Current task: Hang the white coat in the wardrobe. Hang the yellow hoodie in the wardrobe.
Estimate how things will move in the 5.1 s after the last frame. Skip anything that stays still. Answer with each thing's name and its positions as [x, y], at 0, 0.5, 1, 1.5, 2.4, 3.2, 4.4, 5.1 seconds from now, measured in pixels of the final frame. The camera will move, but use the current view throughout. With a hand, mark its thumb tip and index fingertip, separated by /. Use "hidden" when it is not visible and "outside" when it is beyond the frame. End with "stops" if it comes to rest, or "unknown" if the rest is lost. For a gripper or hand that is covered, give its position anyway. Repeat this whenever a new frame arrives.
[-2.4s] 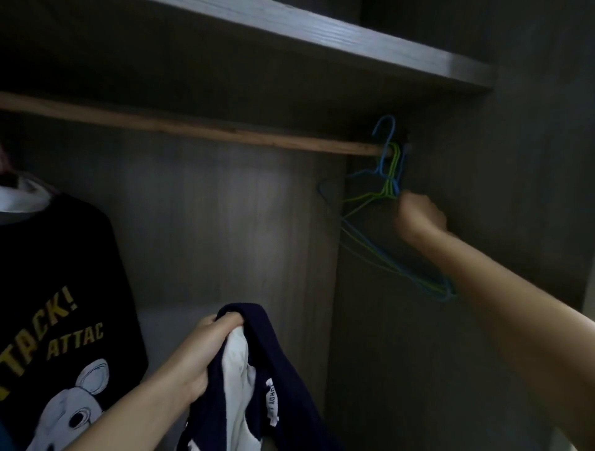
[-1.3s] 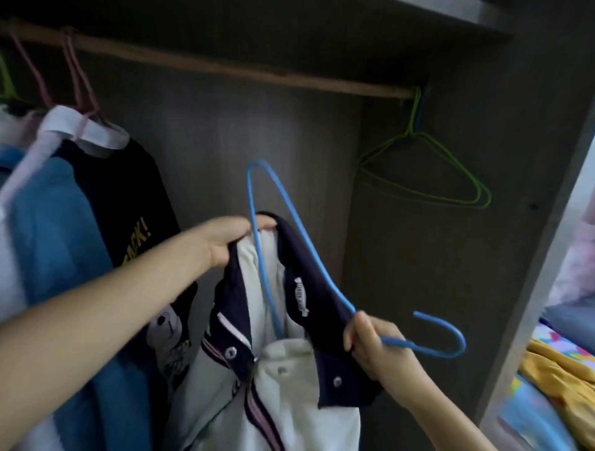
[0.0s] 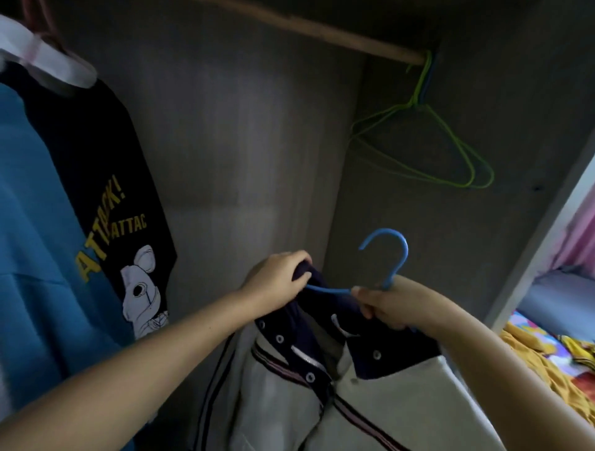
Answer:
white coat with navy collar: [339, 391] [303, 334] [236, 292] [164, 212] [109, 202] [173, 234] hidden hidden
blue hanger: [377, 284] [309, 222] [252, 152] outside [64, 20] hidden hidden hidden
left hand: [309, 269]/[310, 260] [260, 257]/[255, 225] [227, 244]/[229, 256] [152, 71]/[153, 43] [34, 90]/[17, 15] [391, 252]/[407, 220] outside [545, 367]/[541, 358]
right hand: [350, 286]/[366, 313] [289, 239]/[289, 241] [234, 160]/[237, 149] outside [71, 26]/[74, 55] [423, 254]/[425, 216] outside outside

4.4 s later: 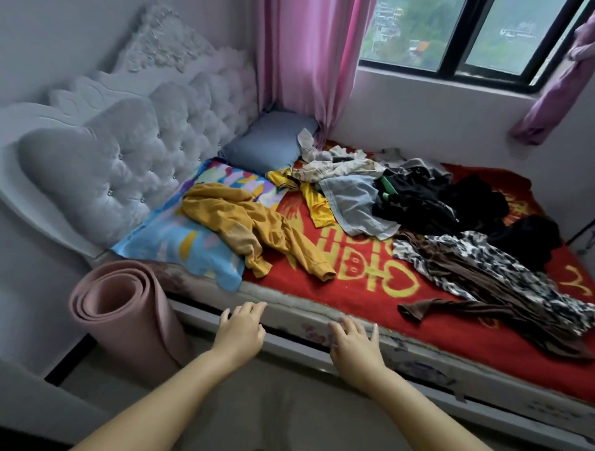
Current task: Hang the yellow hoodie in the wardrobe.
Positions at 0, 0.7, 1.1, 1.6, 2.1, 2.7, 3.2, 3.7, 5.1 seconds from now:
yellow hoodie: [251, 223] [251, 223] [251, 223] [251, 223] [224, 220] [247, 194] [267, 176] [265, 215] [289, 433]
left hand: [260, 319]/[266, 297] [217, 227]/[218, 217] [199, 227]/[198, 223] [190, 198]/[176, 201] [190, 191]/[189, 191] [254, 173]/[258, 168] [241, 137]/[242, 143] [242, 203]/[212, 177] outside
right hand: [334, 340]/[329, 317] [270, 229]/[266, 220] [251, 218]/[247, 215] [223, 192]/[222, 180] [228, 196]/[224, 198] [248, 155]/[243, 171] [268, 138]/[268, 134] [275, 140]/[283, 132] [299, 270]/[287, 275]

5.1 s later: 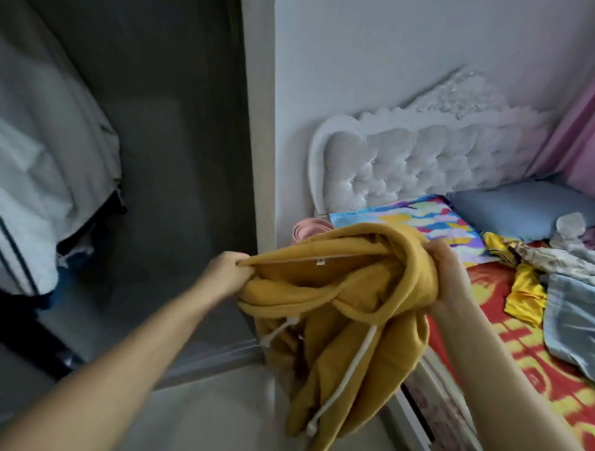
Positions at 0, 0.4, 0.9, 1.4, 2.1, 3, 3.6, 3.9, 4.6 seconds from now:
yellow hoodie: [339, 312] [129, 338] [13, 307] [133, 202] [138, 136] [115, 161] [86, 147] [132, 178] [123, 161]
lime green hanger: hidden outside outside outside outside [179, 65] [104, 102] [124, 121] [98, 75]
left hand: [253, 266]/[260, 277] [126, 239]/[142, 247] outside [62, 170]/[70, 174] [128, 57]/[137, 64] [104, 85]/[107, 86] [52, 43]/[50, 41] [57, 79]/[65, 82] [90, 107]/[98, 96]
right hand: [413, 244]/[403, 243] [144, 330]/[164, 287] [115, 228]/[104, 236] [135, 98]/[126, 107] outside [171, 42]/[159, 52] [89, 99]/[82, 111] [108, 117]/[105, 136] [89, 94]/[76, 93]

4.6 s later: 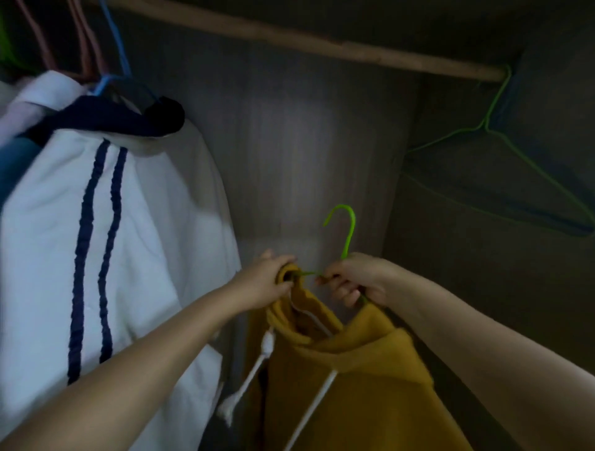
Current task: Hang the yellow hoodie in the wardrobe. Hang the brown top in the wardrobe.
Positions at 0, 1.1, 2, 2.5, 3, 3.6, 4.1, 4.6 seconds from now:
yellow hoodie: [349, 381] [213, 241] [175, 261] stops
lime green hanger: [344, 256] [163, 48] [156, 78] stops
left hand: [291, 282]/[294, 263] [172, 136]/[152, 114] [353, 313]/[359, 279] outside unknown
right hand: [321, 278]/[317, 284] [150, 88]/[151, 107] [379, 310]/[385, 280] outside unknown

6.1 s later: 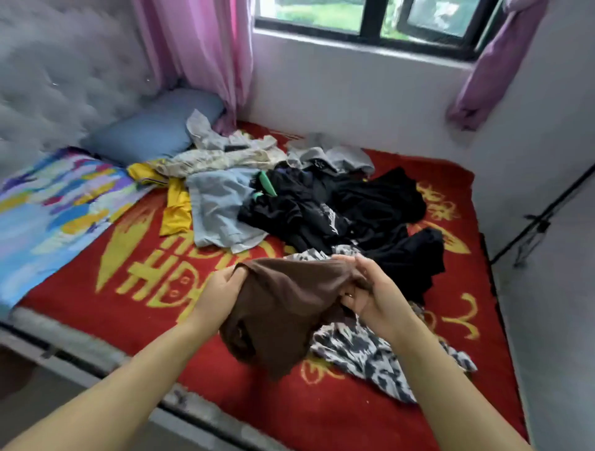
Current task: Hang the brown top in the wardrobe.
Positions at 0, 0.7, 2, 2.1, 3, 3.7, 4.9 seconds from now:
brown top: [284, 307] outside outside outside hidden hidden hidden
left hand: [243, 268]/[255, 281] outside unknown
right hand: [347, 259]/[329, 259] outside outside outside unknown

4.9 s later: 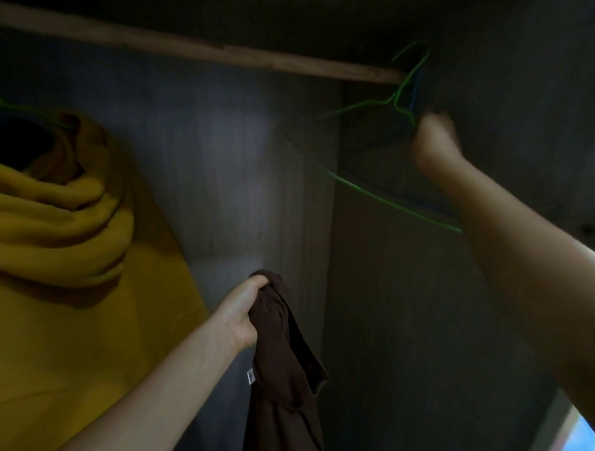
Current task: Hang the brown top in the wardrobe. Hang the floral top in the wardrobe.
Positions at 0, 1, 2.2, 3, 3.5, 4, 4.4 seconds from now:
green wire hanger: [395, 121] [472, 308] [418, 374] outside outside outside hidden
brown top: [284, 372] [328, 448] outside [69, 346] [67, 297] [26, 279] [26, 279]
left hand: [273, 280]/[287, 290] [328, 315]/[341, 327] [329, 370]/[315, 346] [57, 137]/[65, 121] outside [160, 236]/[163, 180] [454, 450]/[450, 404]
right hand: [423, 140]/[424, 127] [496, 308]/[465, 326] [367, 378]/[358, 378] [34, 71]/[44, 92] [11, 123]/[31, 136] [203, 206]/[219, 172] outside/[477, 419]

